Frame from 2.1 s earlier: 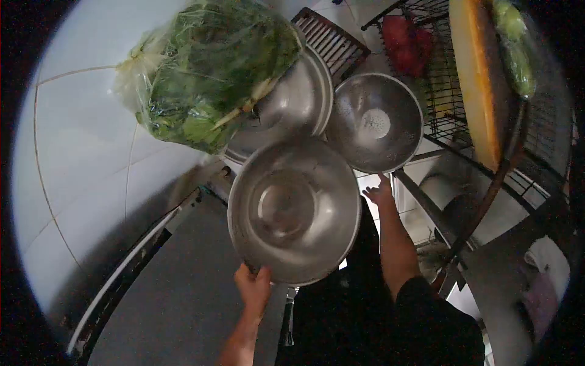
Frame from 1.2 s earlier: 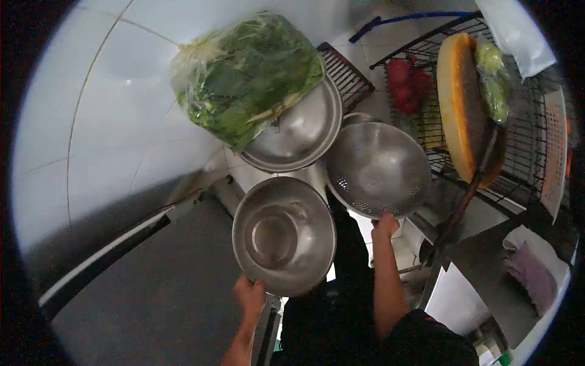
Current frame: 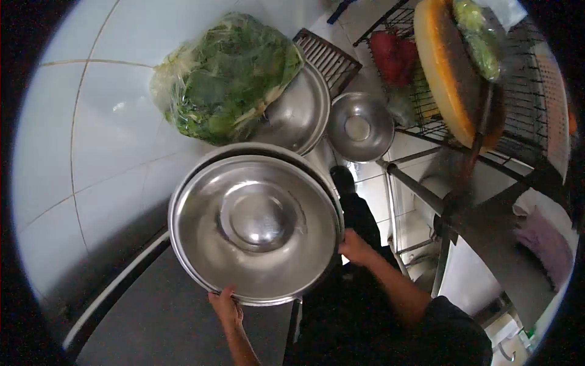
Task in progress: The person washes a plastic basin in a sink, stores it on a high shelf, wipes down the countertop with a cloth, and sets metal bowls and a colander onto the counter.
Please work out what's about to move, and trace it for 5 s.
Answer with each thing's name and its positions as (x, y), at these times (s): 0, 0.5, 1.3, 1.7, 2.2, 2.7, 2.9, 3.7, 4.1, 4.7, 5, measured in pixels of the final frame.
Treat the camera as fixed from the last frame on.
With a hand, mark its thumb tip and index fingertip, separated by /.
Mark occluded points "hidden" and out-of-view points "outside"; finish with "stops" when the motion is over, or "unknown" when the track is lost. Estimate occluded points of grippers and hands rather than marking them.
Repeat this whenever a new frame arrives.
wide flat-bottomed steel bowl: (256, 229) (255, 241) (273, 238) (306, 206) (327, 203) (276, 191) (257, 203) (203, 180) (221, 174) (214, 168) (198, 179)
large steel colander: (256, 215) (272, 221) (288, 220) (303, 206) (329, 182) (299, 167) (325, 170) (266, 52) (161, 107) (238, 131) (233, 141)
steel mixing bowl: (360, 127) (360, 127) (363, 140) (395, 195) (359, 189) (305, 180) (277, 176) (184, 171) (200, 164) (222, 156) (212, 160)
left hand: (231, 286)/(222, 280) (247, 293)/(244, 290) (250, 300)/(246, 294) (267, 278)/(266, 271) (275, 266)/(262, 247) (232, 264)/(224, 252) (215, 275)/(210, 264) (204, 257)/(194, 247) (216, 235)/(218, 225) (227, 233)/(230, 229) (228, 241)/(229, 236)
right hand: (330, 248)/(324, 239) (364, 159)/(362, 172) (377, 169)/(377, 173) (379, 224)/(374, 219) (362, 226)/(361, 217) (359, 224)/(363, 209) (376, 210)/(380, 192) (410, 167)/(443, 92) (245, 200)/(114, 149) (234, 149)/(238, 137) (377, 137)/(372, 142)

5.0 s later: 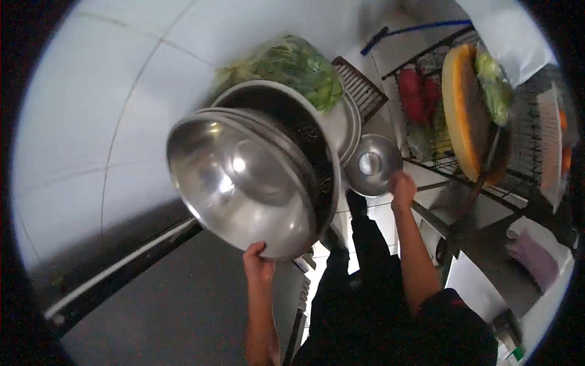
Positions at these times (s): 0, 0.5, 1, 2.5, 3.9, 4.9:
wide flat-bottomed steel bowl: (240, 185) (172, 241) (233, 200) hidden hidden hidden
large steel colander: (279, 156) (228, 187) (278, 168) (260, 189) (386, 187) (403, 192)
steel mixing bowl: (261, 169) (151, 193) (252, 181) hidden hidden hidden
steel mixing bowl: (373, 166) (373, 166) (377, 178) (248, 170) (397, 164) (379, 169)
left hand: (261, 244)/(262, 239) (269, 251)/(270, 247) (268, 250)/(271, 245) (241, 247)/(253, 232) (339, 200)/(340, 184) (316, 170)/(321, 169)
right hand: (398, 168)/(394, 172) (364, 200)/(375, 185) (385, 196)/(383, 198) (340, 189)/(378, 172) (400, 227)/(393, 220) (397, 240)/(397, 228)

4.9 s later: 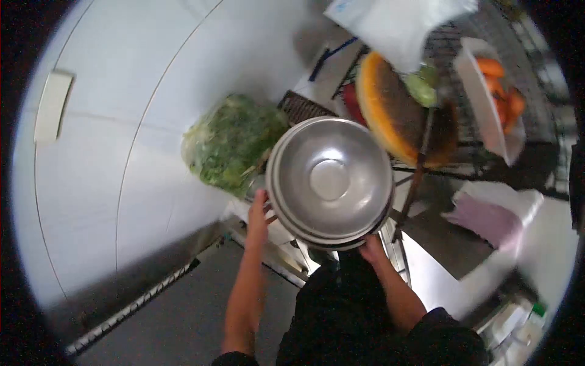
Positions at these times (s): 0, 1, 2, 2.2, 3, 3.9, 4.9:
wide flat-bottomed steel bowl: hidden hidden hidden hidden (508, 325) (538, 303) (479, 326)
large steel colander: (331, 192) hidden (482, 301) (486, 298) (506, 275) stops
steel mixing bowl: (332, 179) hidden (504, 321) (509, 318) (512, 310) outside (445, 358)

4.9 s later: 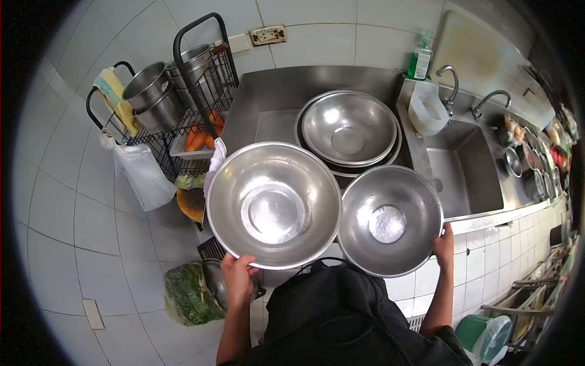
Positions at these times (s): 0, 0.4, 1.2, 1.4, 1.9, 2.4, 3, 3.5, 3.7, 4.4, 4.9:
wide flat-bottomed steel bowl: (273, 205) (271, 206) (272, 208) (272, 207) (270, 207) (230, 228) (186, 250) (192, 270) (199, 270) (209, 229) hidden
steel mixing bowl: (348, 128) (348, 128) (347, 120) (342, 117) (291, 120) (264, 204) (160, 241) (178, 271) (177, 271) (168, 241) hidden
steel mixing bowl: (390, 221) (377, 225) (379, 218) (379, 218) (379, 218) (379, 218) (376, 214) (383, 202) (358, 212) (332, 217) (364, 221)
left hand: (249, 256)/(246, 248) (251, 257)/(247, 249) (262, 262)/(256, 252) (262, 260)/(257, 251) (265, 256)/(262, 251) (242, 271)/(242, 260) (182, 305)/(178, 298) (195, 302)/(194, 297) (202, 299)/(201, 295) (213, 247)/(213, 246) (223, 215)/(223, 214)
right hand: (435, 237)/(437, 226) (421, 233)/(428, 224) (384, 137)/(391, 129) (382, 131)/(384, 133) (385, 126)/(382, 114) (325, 159)/(327, 149) (417, 200)/(421, 185) (429, 207)/(438, 203) (394, 218)/(404, 218) (355, 229)/(363, 227) (389, 257)/(396, 254)

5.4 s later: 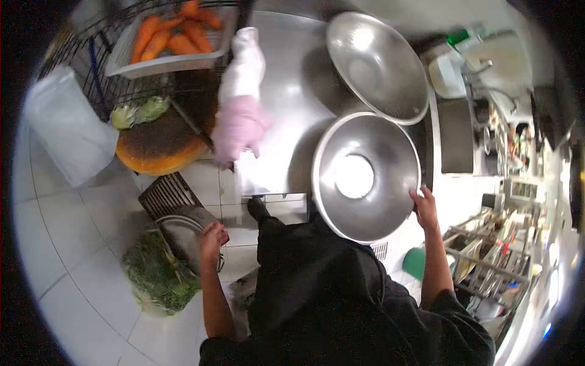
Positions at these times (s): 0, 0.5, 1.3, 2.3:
large steel colander: (377, 68) (377, 68) (437, 105) (456, 100)
steel mixing bowl: (367, 178) (368, 171) (357, 149) (470, 147)
left hand: (218, 220)/(219, 219) (324, 218)/(314, 215) (329, 209)/(316, 210) (468, 147)/(465, 139)
right hand: (413, 190)/(413, 185) (423, 157)/(416, 154) (458, 142)/(456, 135) (472, 148)/(475, 143)

